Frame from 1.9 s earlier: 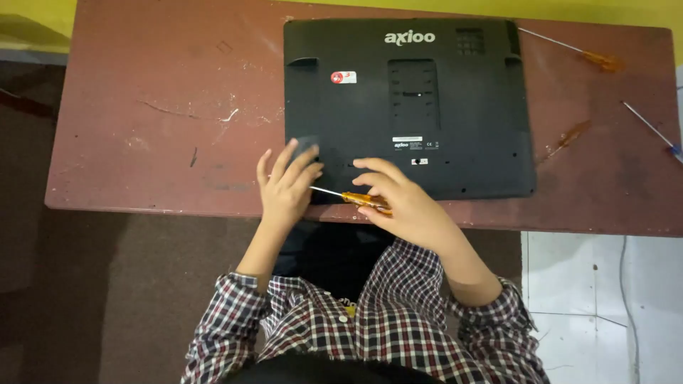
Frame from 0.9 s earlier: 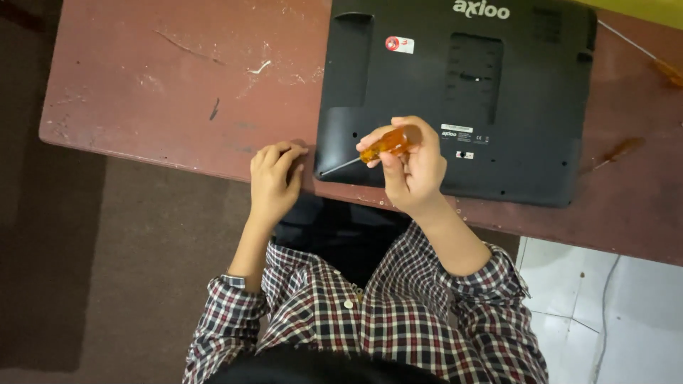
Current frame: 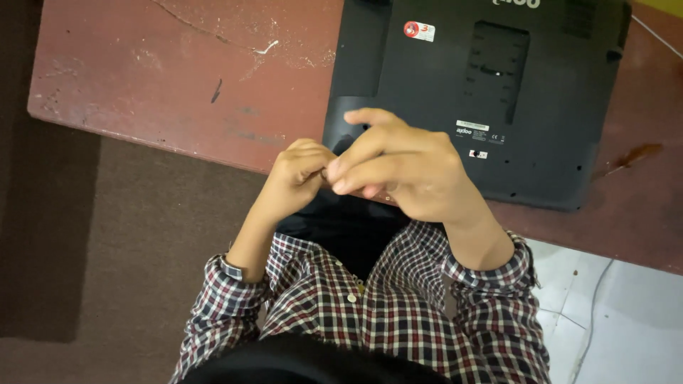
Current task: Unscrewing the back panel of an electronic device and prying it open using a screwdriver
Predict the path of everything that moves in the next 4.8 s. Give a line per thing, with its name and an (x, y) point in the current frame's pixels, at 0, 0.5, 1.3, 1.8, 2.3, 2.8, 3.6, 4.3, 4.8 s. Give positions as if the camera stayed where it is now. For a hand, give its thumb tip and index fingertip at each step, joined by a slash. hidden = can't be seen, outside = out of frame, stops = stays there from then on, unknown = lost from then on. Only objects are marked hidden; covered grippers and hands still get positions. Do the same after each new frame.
orange-handled screwdriver: (364, 155) (348, 160) (356, 176) (358, 172) (362, 177) (354, 186) (361, 165) (381, 151) (380, 148)
left hand: (327, 168)/(336, 178) (350, 168)/(342, 170) (336, 173)/(342, 168) (321, 168)/(339, 165) (333, 164)/(338, 163) (316, 169)/(334, 168) (321, 167)/(331, 167) (307, 158)/(307, 152) (321, 172)/(317, 155)
right hand: (352, 178)/(340, 186) (332, 204)/(357, 161) (356, 186)/(361, 136) (366, 182)/(350, 180) (349, 188)/(336, 173) (367, 195)/(352, 165) (343, 165)/(331, 167) (344, 160)/(333, 157) (341, 160)/(337, 162)

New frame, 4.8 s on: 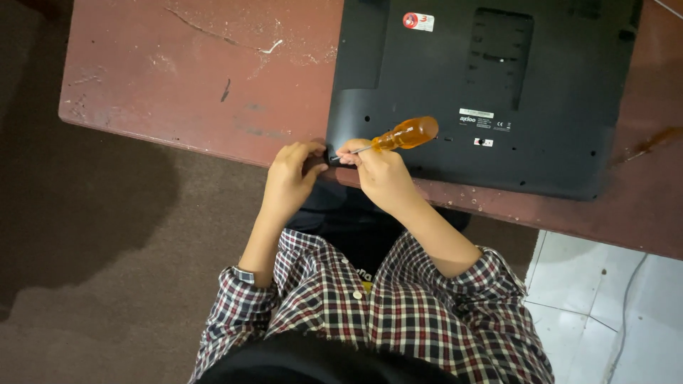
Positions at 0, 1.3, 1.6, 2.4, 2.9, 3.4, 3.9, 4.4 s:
orange-handled screwdriver: (382, 142) (372, 130) (404, 106) (464, 119) (457, 118) outside outside outside
left hand: (326, 168)/(322, 151) (297, 148)/(303, 141) (309, 154)/(313, 145) (216, 83)/(211, 87) (215, 64)/(209, 67) (217, 74)/(200, 53) (314, 30)/(315, 20) (323, 39)/(326, 28)
right hand: (344, 154)/(340, 156) (337, 149)/(341, 154) (352, 139)/(347, 144) (397, 114)/(383, 117) (390, 115)/(381, 114) (379, 4)/(374, 18) (356, 20)/(358, 31) (358, 20)/(359, 30)

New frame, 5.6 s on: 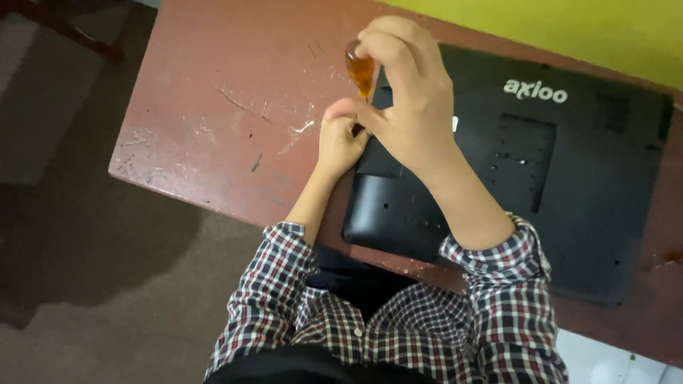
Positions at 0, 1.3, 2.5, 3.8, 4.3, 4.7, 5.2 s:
orange-handled screwdriver: (364, 85) (401, 78) (395, 87) (399, 91) (411, 84) (405, 89) (394, 83)
left hand: (366, 128)/(351, 138) (347, 112)/(352, 104) (364, 128)/(353, 131) (363, 127)/(356, 128) (355, 129)/(357, 126) (355, 132)/(359, 126) (349, 126)/(348, 109)
right hand: (325, 111)/(360, 47) (426, 35)/(391, 33) (384, 89)/(351, 68) (374, 65)/(385, 45) (415, 51)/(393, 18) (402, 63)/(389, 13) (390, 87)/(362, 51)

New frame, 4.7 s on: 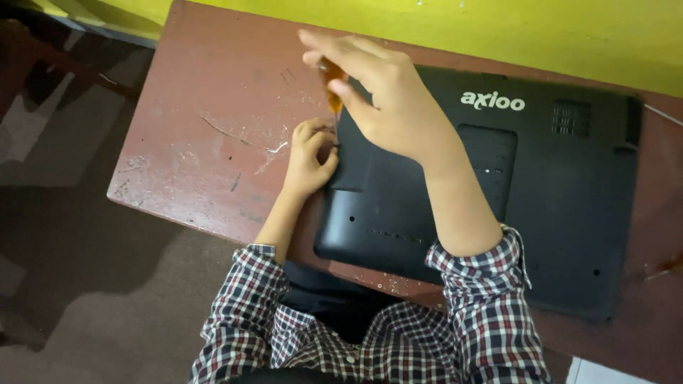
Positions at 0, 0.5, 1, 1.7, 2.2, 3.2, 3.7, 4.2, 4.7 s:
orange-handled screwdriver: (335, 100) (326, 95) (337, 97) (402, 40) (411, 31) (399, 41) (376, 47) (354, 56) (490, 160)
left hand: (332, 150)/(335, 144) (330, 146)/(328, 129) (322, 156)/(322, 138) (241, 171)/(247, 175) (272, 154)/(275, 155) (235, 149)/(236, 153) (221, 157)/(226, 145) (235, 151)/(241, 144) (239, 159)/(238, 131)
right hand: (334, 78)/(304, 36) (324, 99)/(292, 70) (328, 86)/(321, 53) outside outside (416, 7)/outside (395, 23)/outside (380, 43)/(375, 7) (538, 124)/(525, 150)

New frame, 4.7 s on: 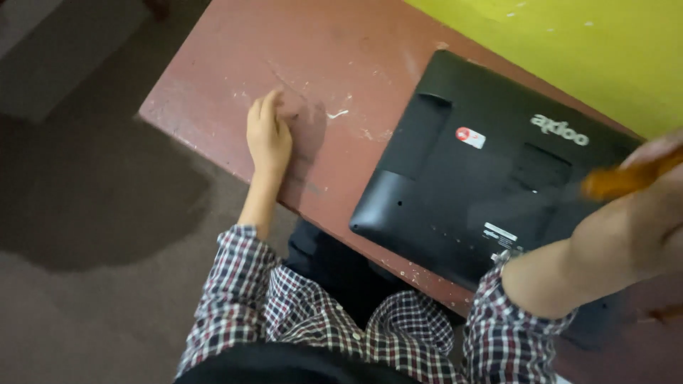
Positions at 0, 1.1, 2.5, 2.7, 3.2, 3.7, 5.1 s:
orange-handled screwdriver: (603, 185) (562, 256) (510, 316) (458, 268) (437, 267) (426, 247) (424, 239)
black Axioo all-in-one computer: (525, 201) (467, 164) (533, 188) stops
left hand: (273, 123)/(279, 93) (423, 326)/(406, 239) (370, 223)/(382, 224) (357, 226)/(364, 212) (363, 228)/(374, 218) (364, 225)/(373, 216) (405, 228)/(393, 224)
right hand: outside/(635, 179) (541, 235)/(575, 220) (544, 343)/(586, 361) (481, 284)/(521, 283) (462, 287)/(491, 278) (453, 277)/(475, 266) (420, 249)/(449, 236)

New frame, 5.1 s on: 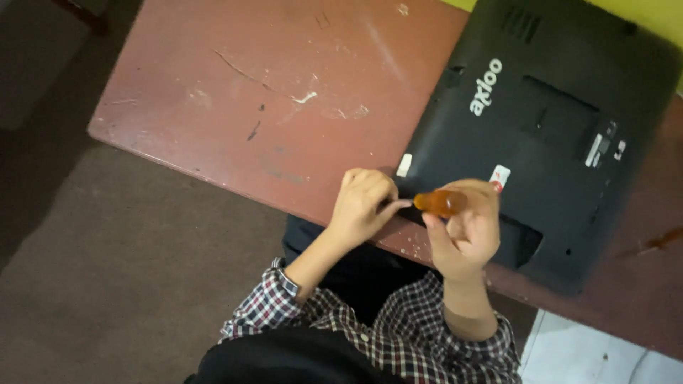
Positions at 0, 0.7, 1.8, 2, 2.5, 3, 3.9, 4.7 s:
orange-handled screwdriver: (426, 202) (435, 188) (446, 209) (446, 205) (449, 195) (470, 189) (442, 209) (491, 208)
left hand: (404, 203)/(392, 199) (388, 194)/(392, 193) (351, 178)/(361, 176) (352, 178)/(362, 176) (356, 179)/(364, 177) (370, 195)/(371, 186) (372, 195)/(373, 184) (378, 201)/(378, 191)
right hand: (423, 213)/(451, 196) (424, 193)/(419, 163) (418, 203)/(406, 197) (401, 194)/(401, 180) (410, 194)/(396, 192) (424, 191)/(415, 191) (394, 204)/(401, 196) (437, 194)/(426, 190)

